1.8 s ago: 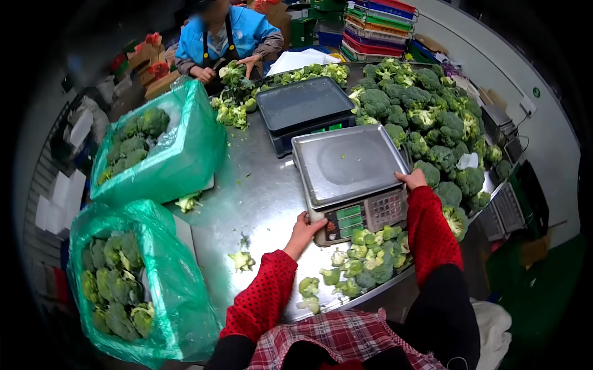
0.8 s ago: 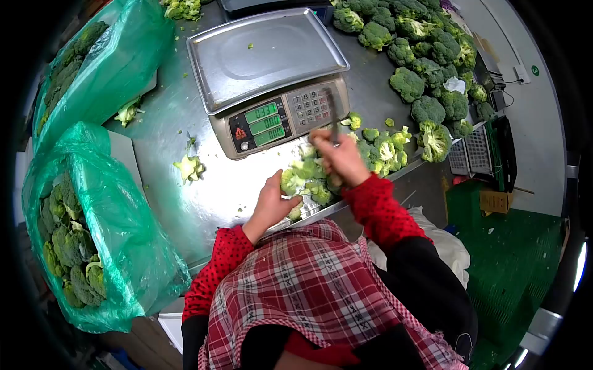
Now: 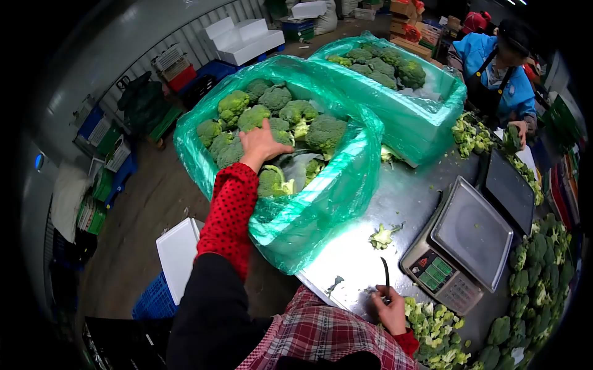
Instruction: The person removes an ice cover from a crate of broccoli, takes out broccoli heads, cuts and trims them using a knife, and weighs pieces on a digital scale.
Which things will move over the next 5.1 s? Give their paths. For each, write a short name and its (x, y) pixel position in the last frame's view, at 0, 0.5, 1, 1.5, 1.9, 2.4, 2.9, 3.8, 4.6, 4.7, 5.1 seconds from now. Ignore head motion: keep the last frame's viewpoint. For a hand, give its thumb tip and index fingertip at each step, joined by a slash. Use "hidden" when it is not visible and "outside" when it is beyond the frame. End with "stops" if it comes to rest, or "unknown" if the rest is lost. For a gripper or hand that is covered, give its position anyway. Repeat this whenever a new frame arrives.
curved knife: (386, 277) (412, 274) (372, 288) (374, 276) (381, 271) (387, 268) (393, 264) (385, 265) (444, 304) (443, 310) (495, 260)
broccoli head: (259, 148) (367, 211) (359, 267) (365, 262) (367, 261) (364, 259) (349, 255) (365, 265) (469, 237) stops
left hand: (288, 150)/(263, 123) (359, 231)/(346, 181) (360, 282)/(346, 257) (368, 278)/(352, 254) (370, 272)/(351, 251) (363, 259)/(349, 245) (333, 253)/(338, 241) (355, 282)/(358, 245) (442, 248)/(468, 245) (425, 255)/(447, 239) (364, 277)/(369, 258)
right hand: (374, 296)/(378, 290) (402, 276)/(408, 265) (376, 299)/(379, 297) (377, 291)/(380, 287) (383, 285)/(384, 284) (376, 279)/(378, 276) (379, 272)/(386, 268) (374, 284)/(373, 290) (426, 301)/(426, 298) (424, 308)/(421, 310) (473, 269)/(486, 261)

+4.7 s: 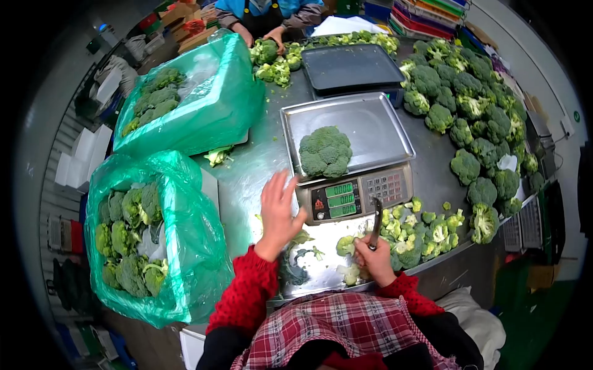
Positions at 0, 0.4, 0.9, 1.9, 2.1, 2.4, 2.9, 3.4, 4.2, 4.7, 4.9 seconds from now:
curved knife: (376, 225) (368, 145) (386, 128) (343, 239) (320, 256) (315, 253) (315, 266) (310, 258) (302, 245) (295, 259) (292, 255)
broccoli head: (325, 152) (325, 152) (352, 146) (453, 189) stops
large leafy broccoli head: (155, 276) (155, 276) (155, 276) (155, 276) (155, 276) (156, 275) (157, 274) (150, 271) (272, 265) (270, 253) (270, 251)
bunch of cut broccoli florets: (387, 240) (387, 240) (387, 240) (378, 242) (372, 242) stops
broccoli leaf trimmings: (294, 271) (294, 271) (294, 271) (258, 271) (278, 290) (261, 277) stops
left hand: (300, 209)/(300, 180) (286, 265)/(271, 250) (296, 262)/(283, 245) (296, 262)/(289, 248) (278, 270)/(275, 264) (176, 267)/(161, 257) (161, 275)/(141, 268) (142, 277)/(129, 273) (268, 264)/(246, 253) (277, 263)/(240, 240) (275, 261)/(239, 240)
right hand: (355, 241)/(355, 244) (353, 176)/(361, 155) (369, 142)/(367, 135) (337, 251)/(338, 238) (321, 272)/(321, 259) (318, 273)/(317, 264) (318, 284)/(320, 273) (293, 277)/(296, 263) (292, 262)/(293, 252) (312, 265)/(309, 259) (311, 260)/(310, 255)

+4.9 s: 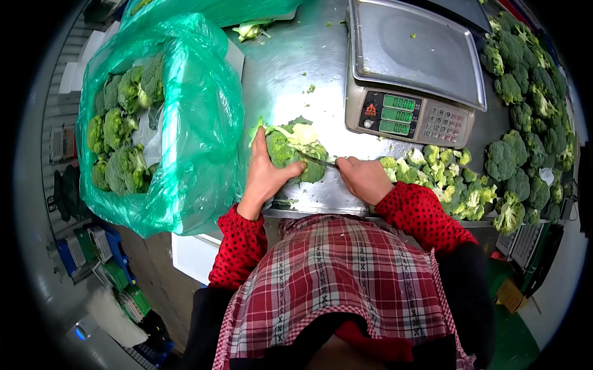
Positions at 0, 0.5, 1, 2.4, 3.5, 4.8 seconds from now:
curved knife: (322, 162) (319, 155) (317, 152) hidden (324, 133) (314, 124)
large leafy broccoli head: (296, 151) (295, 149) (297, 143) (307, 144) (303, 137) (279, 122)
left hand: (301, 166)/(258, 129) (299, 161)/(260, 124) (302, 153)/(262, 117) (298, 149)/(285, 115) (302, 152)/(273, 111) (270, 126)/(250, 100)
right hand: (344, 173)/(345, 167) (349, 170)/(343, 158) (345, 167)/(340, 155) (352, 156)/(347, 147) (350, 140)/(347, 133) (321, 146)/(321, 138)

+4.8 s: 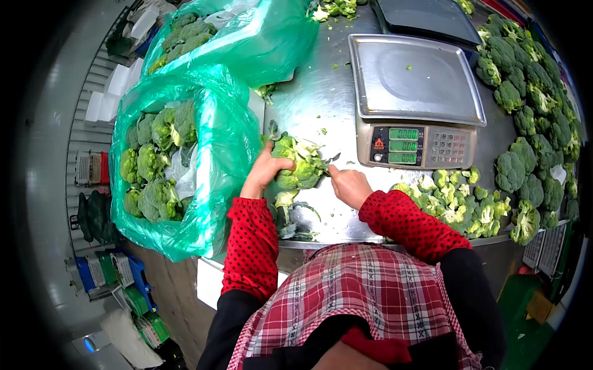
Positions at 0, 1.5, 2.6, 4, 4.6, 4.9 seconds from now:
curved knife: (330, 162) (321, 178) (368, 148) hidden hidden (412, 195)
large leafy broccoli head: (298, 162) (288, 183) (310, 157) (293, 145) (343, 106) (393, 86)
left hand: (290, 165)/(273, 142) (286, 185)/(261, 166) (305, 175)/(270, 147) (292, 160)/(251, 151) (349, 123)/(310, 101) (379, 105)/(395, 84)
right hand: (337, 181)/(336, 174) (328, 193)/(330, 192) (347, 180)/(347, 151) (333, 155)/(339, 143) (345, 205)/(350, 205) (385, 208)/(385, 205)

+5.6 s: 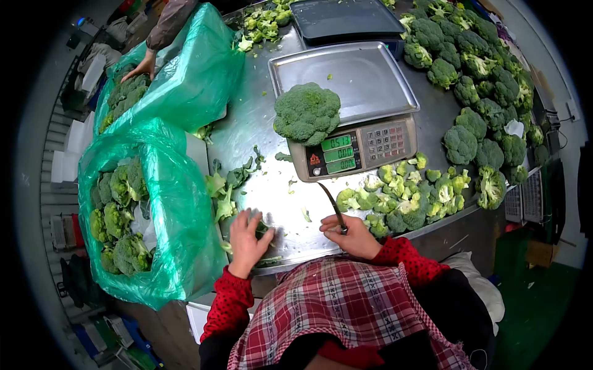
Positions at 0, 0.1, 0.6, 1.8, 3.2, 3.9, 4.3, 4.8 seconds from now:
curved knife: (336, 211) (343, 205) (359, 194) (307, 182) (311, 197) (308, 214) (310, 215) (321, 214)
large leafy broccoli head: (307, 114) (307, 114) (301, 94) (283, 199) (287, 198) (288, 206) (286, 210) (300, 206)
left hand: (272, 231)/(261, 212) (277, 210)/(261, 186) (298, 126)/(290, 83) (277, 205)/(251, 185) (284, 206)/(268, 172) (282, 207)/(268, 188) (278, 214)/(268, 192) (301, 211)/(281, 189)
right hand: (324, 233)/(324, 226) (330, 228)/(328, 218) (346, 217)/(344, 207) (306, 204)/(310, 184) (325, 207)/(324, 202) (323, 225)/(329, 221) (325, 225)/(330, 221) (342, 224)/(340, 220)

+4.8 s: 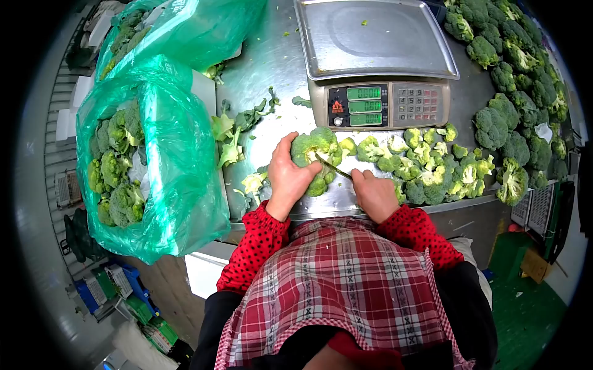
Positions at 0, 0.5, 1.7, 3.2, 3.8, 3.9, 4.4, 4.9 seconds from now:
curved knife: (337, 170) (358, 177) (341, 150) (363, 177) (371, 139) (372, 131) (389, 173) (386, 153)
large leafy broccoli head: (315, 157) (322, 167) (309, 166) (320, 169) (267, 103) (291, 69) (342, 47) (342, 47)
large broccoli floret: hidden (351, 131) (351, 131) (351, 131) (362, 159) (364, 154) (361, 142) (361, 142)
small round broccoli floret: hidden hidden hidden hidden (299, 163) (299, 163) (299, 163) (364, 173)
left hand: (316, 164)/(296, 136) (323, 170)/(305, 146) (305, 182)/(290, 149) (319, 183)/(298, 164) (271, 124)/(235, 102) (293, 93)/(260, 61) (305, 172)/(289, 142) (361, 193)/(357, 159)
right hand: (358, 185)/(358, 179) (360, 193)/(356, 191) (341, 170)/(338, 147) (363, 194)/(367, 192) (362, 166)/(365, 142) (368, 164)/(375, 143) (376, 195)/(380, 184) (364, 175)/(370, 155)

